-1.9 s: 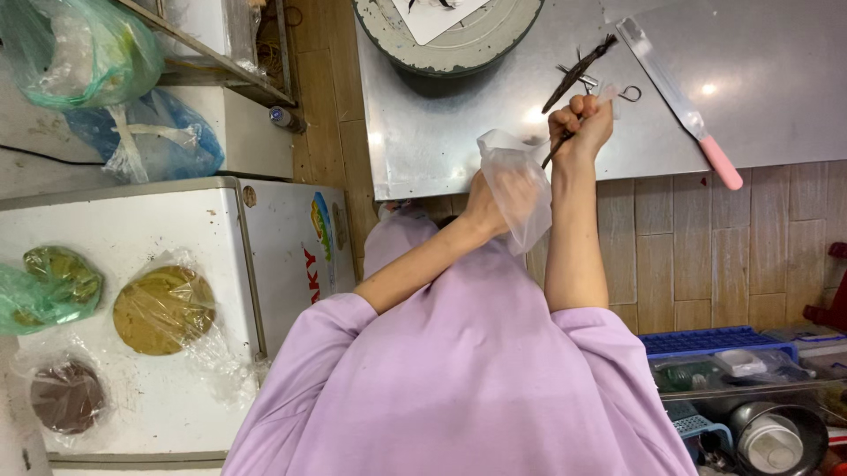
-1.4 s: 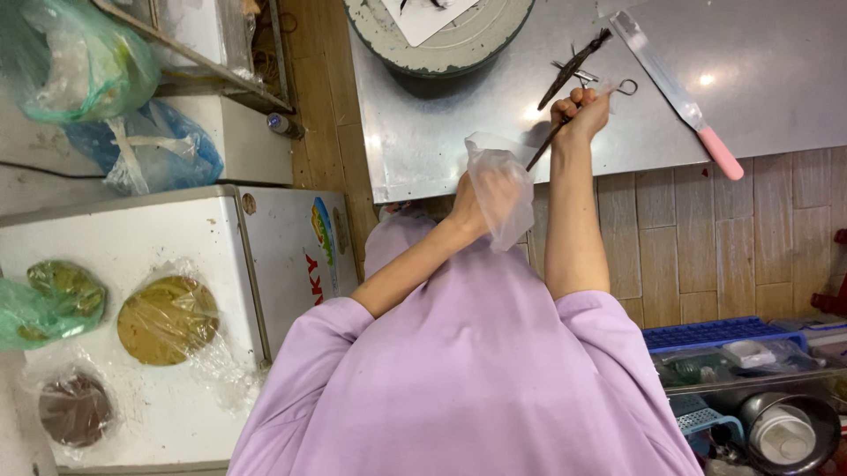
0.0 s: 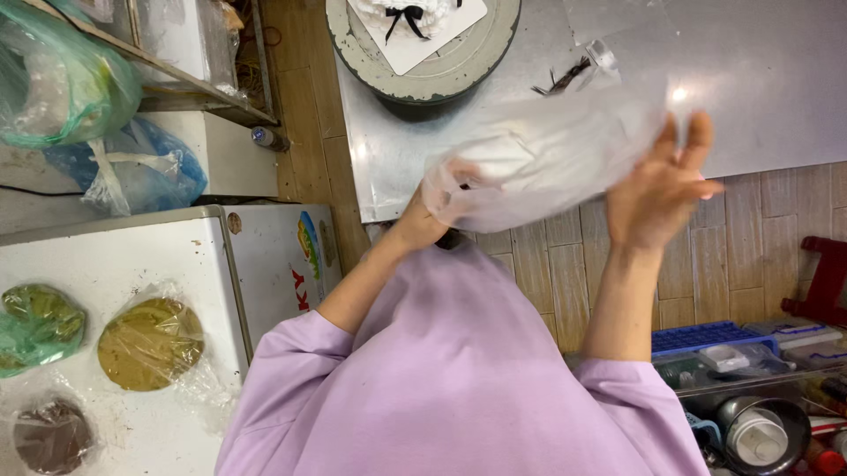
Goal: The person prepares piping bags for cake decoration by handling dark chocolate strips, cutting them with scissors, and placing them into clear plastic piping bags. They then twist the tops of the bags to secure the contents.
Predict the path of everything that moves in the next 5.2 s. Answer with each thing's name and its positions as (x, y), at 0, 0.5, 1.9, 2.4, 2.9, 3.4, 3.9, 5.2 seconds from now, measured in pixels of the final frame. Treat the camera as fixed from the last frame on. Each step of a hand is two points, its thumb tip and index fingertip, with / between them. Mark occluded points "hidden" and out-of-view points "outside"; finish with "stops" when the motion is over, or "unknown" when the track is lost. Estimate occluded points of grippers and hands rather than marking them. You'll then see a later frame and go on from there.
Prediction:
clear piping bag with dark chocolate filling: (529, 161) (541, 152) (541, 165) (501, 192) (506, 186) (519, 186) (516, 184) (551, 148)
left hand: (470, 204)/(481, 184) (475, 227)/(493, 203) (429, 216)/(453, 157) (443, 107)/(432, 97) (395, 95)/(418, 65) (458, 140)/(457, 123) (429, 114)/(428, 110) (483, 107)/(465, 91)
right hand: (693, 171)/(653, 120) (565, 200)/(558, 177) (572, 230)/(589, 213) (581, 232)/(597, 211) (583, 226)/(598, 210) (589, 225)/(605, 209) (588, 224)/(605, 209) (521, 227)/(537, 188)

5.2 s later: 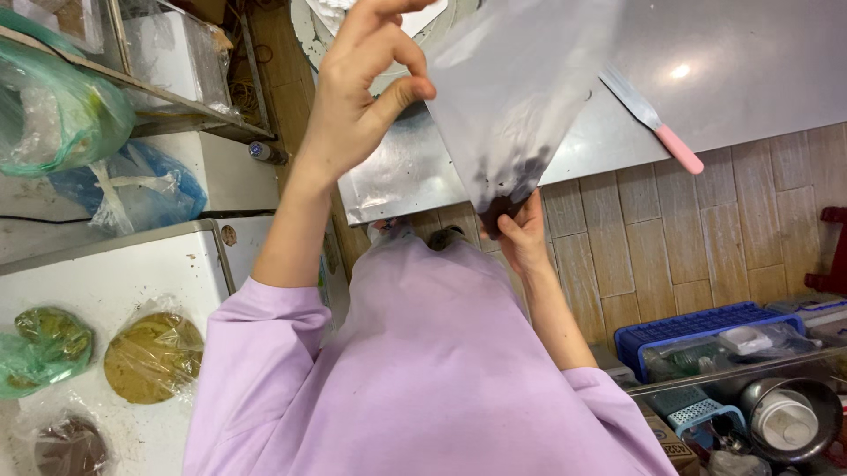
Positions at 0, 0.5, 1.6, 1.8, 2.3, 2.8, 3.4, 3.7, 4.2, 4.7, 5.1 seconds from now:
clear piping bag with dark chocolate filling: (513, 132) (534, 155) (480, 241) (472, 239) (537, 176) (579, 178) (564, 202) (570, 229) (538, 276) (468, 230) (491, 215)
left hand: (428, 95)/(410, 81) (486, 215)/(496, 189) (511, 247)/(512, 230) (517, 254)/(516, 239) (505, 194)/(490, 133) (471, 191)/(471, 179) (529, 217)/(528, 159) (543, 219)/(545, 163) (482, 285)/(515, 217) (378, 238)/(400, 184) (424, 195)/(418, 195)
right hand: (499, 216)/(514, 176) (539, 178)/(532, 168) (419, 209)/(407, 198) (398, 202)/(385, 199) (516, 145)/(505, 167) (630, 146)/(578, 174) (577, 171)/(536, 149) (593, 206)/(572, 158) (575, 269)/(572, 207) (530, 216)/(475, 219) (526, 203)/(477, 204)

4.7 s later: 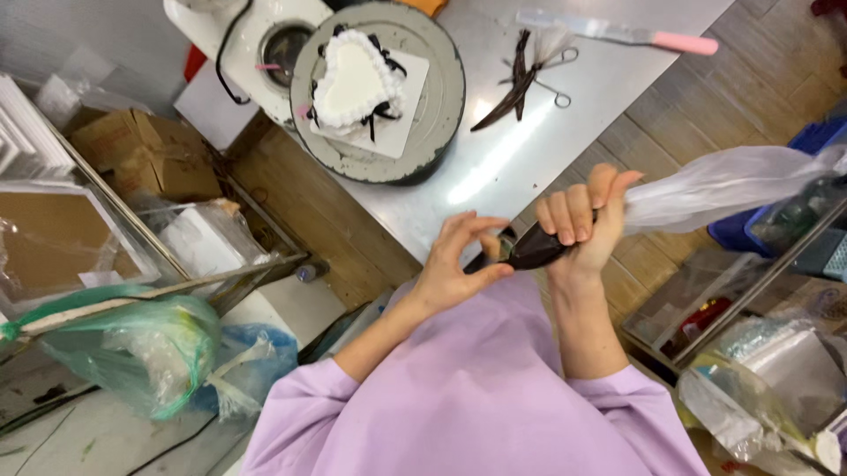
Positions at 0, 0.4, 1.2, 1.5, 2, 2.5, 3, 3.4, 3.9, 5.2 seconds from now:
clear piping bag with dark chocolate filling: (596, 221) (604, 195) (535, 214) (521, 213) (508, 118) (531, 115) (513, 124) (536, 100) (484, 174) (523, 112)
left hand: (515, 277)/(506, 221) (526, 217)/(517, 220) (556, 191)/(555, 176) (578, 186)/(576, 165) (518, 132)/(487, 101) (411, 99)/(421, 74) (497, 121)/(474, 95) (493, 111)/(474, 117) (431, 144)/(412, 140) (459, 131)/(441, 134)
right hand: (642, 174)/(596, 208) (636, 166)/(587, 194) (465, 219)/(445, 220) (452, 238)/(435, 234) (481, 189)/(468, 175) (548, 96)/(526, 149) (533, 125)/(517, 129) (516, 116)/(509, 126) (502, 168)/(505, 159) (576, 87)/(534, 99)

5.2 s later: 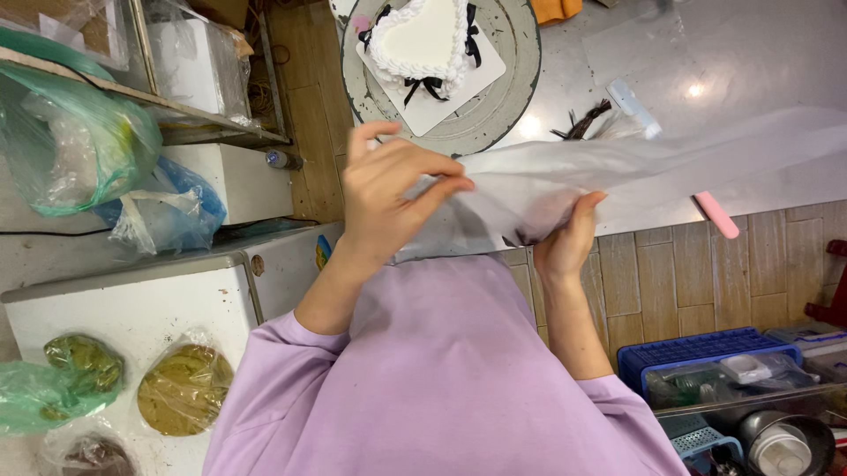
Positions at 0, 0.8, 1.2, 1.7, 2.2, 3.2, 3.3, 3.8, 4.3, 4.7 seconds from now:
clear piping bag with dark chocolate filling: (543, 192) (518, 246) (504, 254) (572, 221) (553, 233) (533, 234) (522, 239) (493, 276) (489, 264) (502, 290)
left hand: (471, 179)/(453, 170) (511, 236)/(520, 218) (548, 246)/(545, 238) (576, 262)/(568, 189) (506, 241)/(533, 266) (452, 259)/(436, 260) (464, 265)/(455, 282) (470, 313)/(438, 295) (458, 261)/(475, 228) (438, 329)/(423, 341)
right hand: (603, 197)/(565, 178) (455, 239)/(438, 218) (409, 244)/(389, 212) (518, 206)/(502, 191) (525, 233)/(514, 228) (519, 216)/(547, 227) (514, 215)/(543, 226) (489, 266)/(513, 267) (489, 266)/(523, 274) (505, 281)/(539, 287)

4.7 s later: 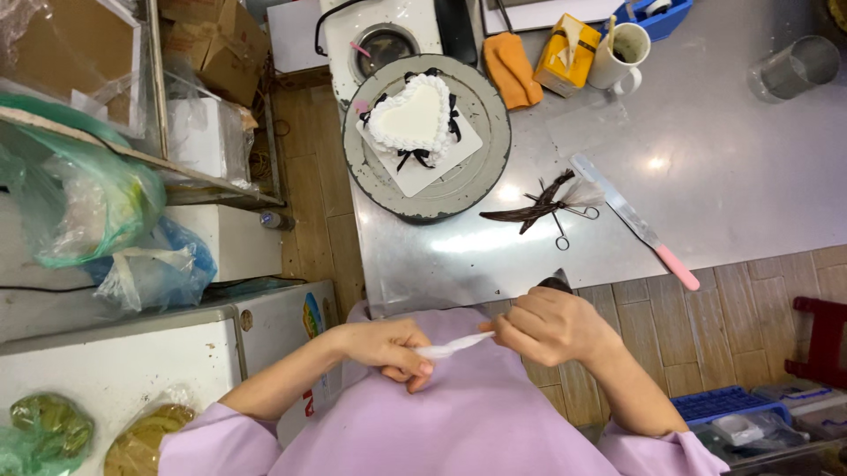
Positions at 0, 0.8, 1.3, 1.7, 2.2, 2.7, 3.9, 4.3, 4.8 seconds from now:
clear piping bag with dark chocolate filling: (487, 335) (457, 282) (470, 281) (505, 253) (490, 248) (475, 257) (519, 282) (505, 306) (501, 291)
left hand: (428, 375)/(413, 389) (439, 264)/(449, 260) (457, 252)/(464, 248) (504, 311)/(510, 297) (492, 275)/(491, 266) (470, 249)/(464, 248) (503, 287)/(509, 263) (500, 284)/(504, 276) (483, 299)/(508, 274)
right hand: (489, 324)/(520, 329) (465, 313)/(455, 298) (469, 285)/(478, 268) (521, 247)/(516, 247) (495, 259)/(496, 248) (476, 263)/(484, 255) (522, 302)/(529, 304) (538, 305)/(528, 269) (513, 278)/(523, 264)

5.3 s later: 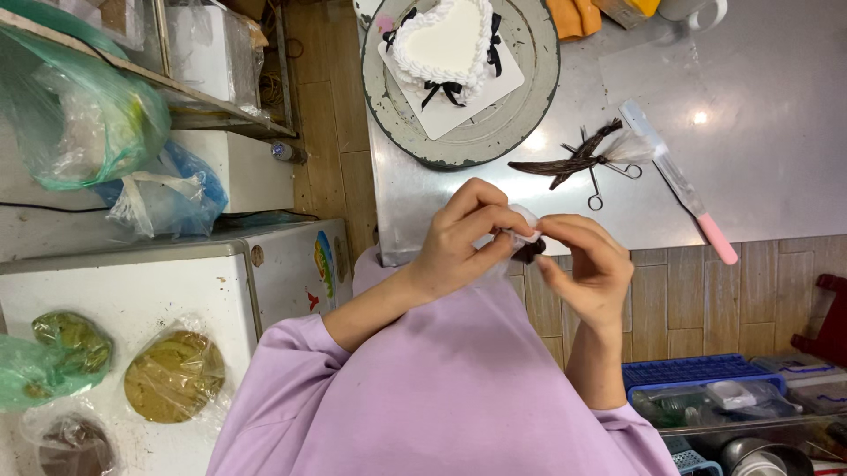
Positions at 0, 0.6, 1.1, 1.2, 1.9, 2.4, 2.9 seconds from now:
clear piping bag with dark chocolate filling: (525, 243) (549, 239) (513, 239) (505, 251) (545, 262) (573, 251) (575, 196)
left hand: (516, 235)/(526, 230) (517, 268)/(557, 238) (500, 229)/(506, 224) (500, 240)/(503, 239) (558, 283)/(530, 260) (560, 268)/(558, 246) (562, 224)/(556, 212)
right hand: (534, 257)/(546, 223) (550, 234)/(589, 226) (536, 257)/(571, 227) (525, 286)/(575, 205) (663, 237)/(599, 252) (776, 172)/(717, 204) (708, 106)/(662, 125)

